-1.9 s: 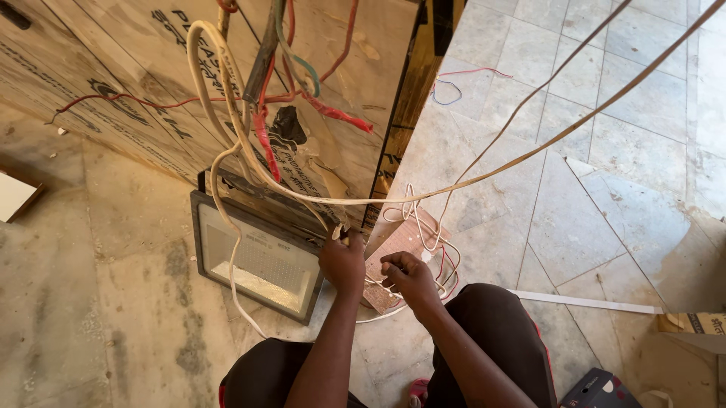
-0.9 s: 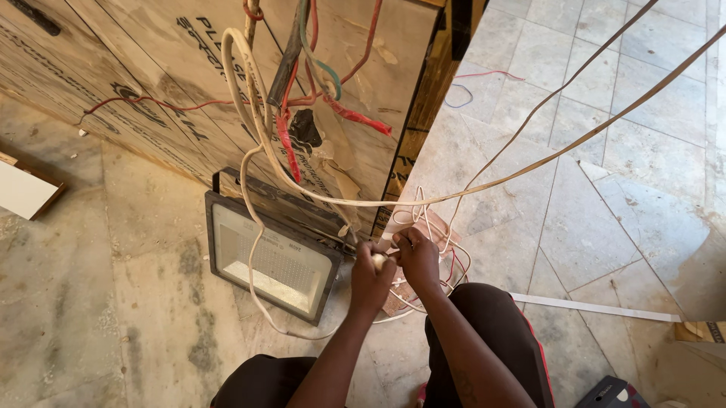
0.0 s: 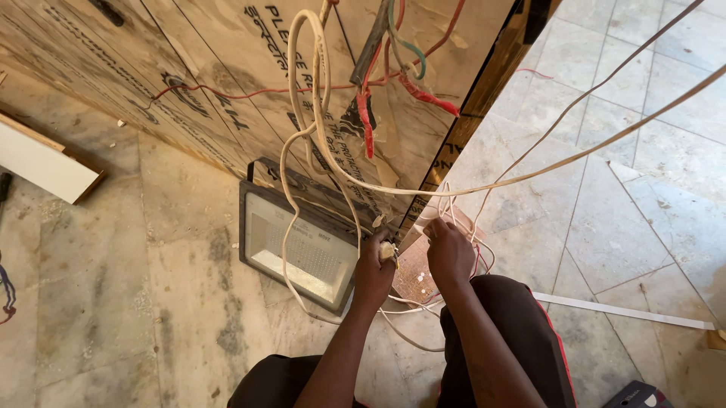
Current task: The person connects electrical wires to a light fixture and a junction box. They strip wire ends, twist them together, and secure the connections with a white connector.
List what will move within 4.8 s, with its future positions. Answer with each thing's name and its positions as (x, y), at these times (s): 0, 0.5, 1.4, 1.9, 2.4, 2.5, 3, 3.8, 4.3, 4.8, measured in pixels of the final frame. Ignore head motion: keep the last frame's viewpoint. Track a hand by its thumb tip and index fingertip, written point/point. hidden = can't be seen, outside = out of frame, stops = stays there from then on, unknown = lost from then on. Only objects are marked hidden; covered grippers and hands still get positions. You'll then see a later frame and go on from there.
small white tape roll: (387, 250) (413, 249) (403, 257) (389, 254) stops
left hand: (388, 259)/(383, 228) (417, 259)/(412, 239) (416, 254)/(405, 250) (398, 247)/(369, 229) (392, 242)/(375, 230) (391, 242)/(378, 232) (397, 247)/(369, 228) stops
right hand: (437, 232)/(435, 229) (446, 243)/(444, 236) (420, 262)/(415, 252) (405, 271)/(405, 260) (409, 277)/(412, 272) (411, 274)/(413, 270) (398, 235)/(400, 229) stops

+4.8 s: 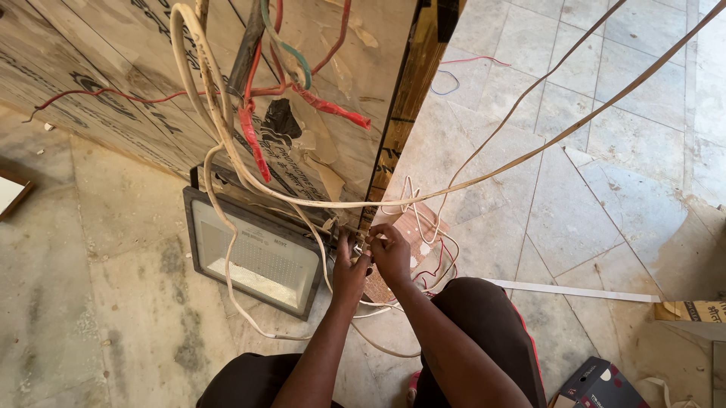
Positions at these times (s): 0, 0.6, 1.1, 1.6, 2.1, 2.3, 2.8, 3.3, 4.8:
small white tape roll: (358, 254) (356, 254) (354, 257) (358, 253) (357, 245) (361, 243) (361, 245) (358, 257) (362, 273)
left hand: (369, 250)/(341, 225) (364, 251)/(346, 227) (361, 252)/(346, 226) (362, 253)/(346, 226) (357, 249)/(352, 238) (353, 249)/(357, 235) (354, 236)/(364, 231) (350, 242)/(362, 245) (362, 257)/(369, 250)
right hand: (375, 237)/(373, 233) (374, 239)/(378, 238) (374, 235)/(377, 234) (374, 236)/(379, 239) (370, 253)/(368, 251) (383, 238)/(376, 242) (374, 242)/(375, 254) (365, 259)/(373, 260) (381, 244)/(379, 234)

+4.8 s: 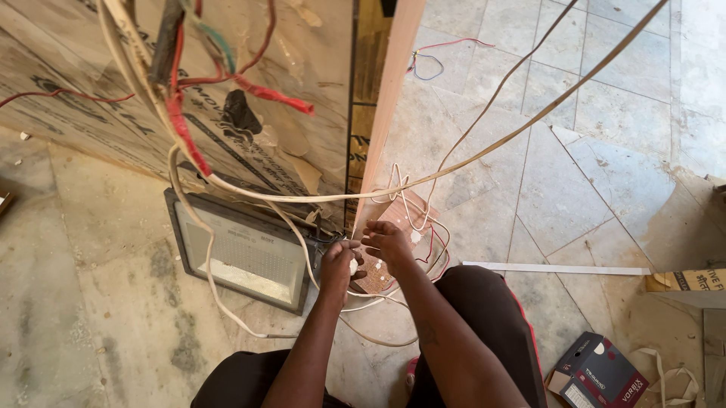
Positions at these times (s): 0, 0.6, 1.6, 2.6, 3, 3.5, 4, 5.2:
small white tape roll: (353, 266) (354, 268) (352, 268) (348, 262) (344, 256) (343, 255) (343, 252) (352, 252)
left hand: (352, 251)/(358, 243) (357, 253)/(338, 231) (357, 252)/(341, 230) (348, 247)/(337, 224) (339, 245)/(333, 220) (339, 244)/(336, 219) (340, 242)/(334, 220) (350, 244)/(354, 239)
right hand: (371, 236)/(369, 225) (355, 227)/(356, 224) (358, 226)/(358, 222) (359, 233)/(363, 234) (353, 234)/(360, 227) (357, 235)/(360, 236) (355, 264)/(356, 265) (362, 251)/(362, 262)

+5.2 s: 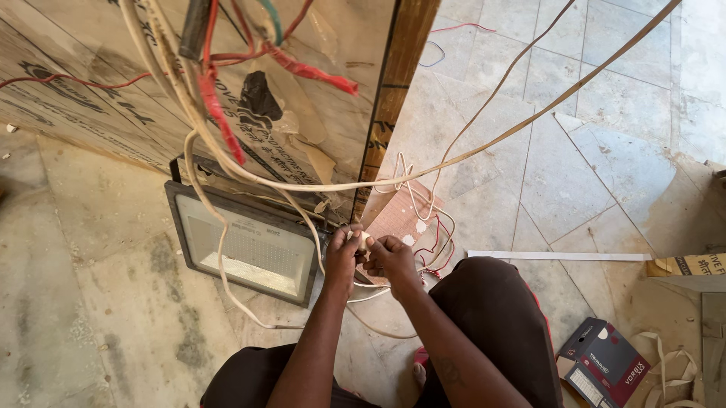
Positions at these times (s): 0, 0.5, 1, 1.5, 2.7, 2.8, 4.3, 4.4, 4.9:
small white tape roll: (361, 240) (359, 249) (353, 255) (348, 261) hidden hidden hidden hidden hidden
left hand: (358, 233)/(362, 227) (344, 234)/(357, 239) (341, 234)/(359, 251) (357, 258)/(348, 237) (352, 275)/(339, 238) (352, 276)/(339, 240) (354, 279)/(335, 240) stops
right hand: (371, 239)/(371, 250) (362, 250)/(369, 249) (360, 261)/(369, 261) (377, 245)/(374, 237) (370, 244)/(364, 236) (370, 238)/(367, 230) (361, 235)/(365, 234) (359, 237)/(363, 236) (355, 240)/(373, 215)

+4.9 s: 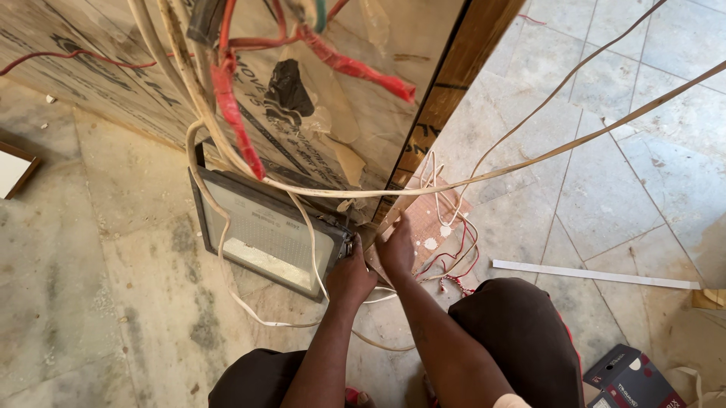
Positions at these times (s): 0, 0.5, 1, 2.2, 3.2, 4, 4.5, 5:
small white tape roll: hidden hidden (371, 244) (383, 249) (371, 249) (374, 269) (375, 258) (368, 264)
pinkish-brown board with white spots: (422, 230) (422, 230) (422, 230) (422, 230) (422, 230) (422, 230) (439, 246) (438, 250)
left hand: (368, 274)/(354, 233) (368, 271)/(353, 233) (374, 248)/(356, 228) (378, 241)/(387, 242) (362, 231)/(370, 235) (372, 247)/(378, 256) (388, 253)/(382, 250) (381, 260)/(376, 257)
right hand: (377, 236)/(398, 213) (384, 231)/(387, 234) (393, 244)/(388, 245) (392, 243)/(387, 253) (381, 246)/(385, 249) (397, 240)/(387, 231) (392, 228)/(391, 216) (387, 213)/(388, 213)

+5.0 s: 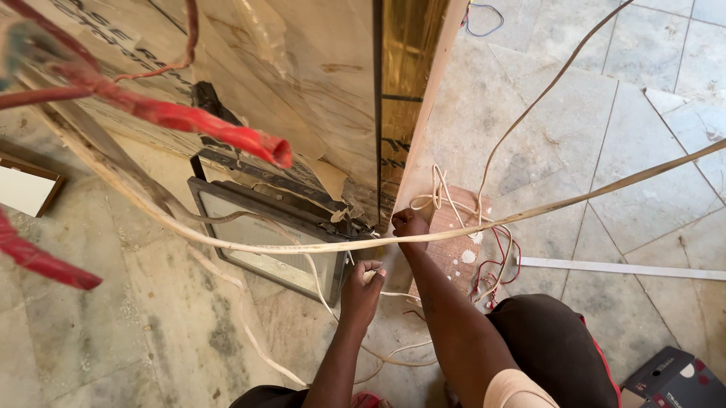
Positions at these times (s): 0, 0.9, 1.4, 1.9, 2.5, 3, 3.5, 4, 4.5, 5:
small white tape roll: (371, 275) (368, 270) (367, 268) (372, 267) (383, 267) (379, 261) (377, 267) (386, 264) (386, 261) (386, 275)
left hand: (384, 271)/(379, 267) (377, 264)/(376, 259) (369, 260)/(374, 254) (357, 246)/(375, 253) (368, 243)/(392, 250) (372, 251)/(374, 240) (368, 250)/(374, 254) (385, 256)/(386, 253) (379, 255)/(388, 253) (379, 262)/(389, 268)
right hand: (394, 218)/(395, 217) (385, 234)/(393, 221) (383, 251)/(385, 252) (403, 261)/(408, 267) (397, 257)/(412, 264) (389, 264)/(405, 270) (383, 274)/(396, 270) (392, 272)/(404, 274) (384, 273)/(411, 274) (395, 236)/(395, 222)

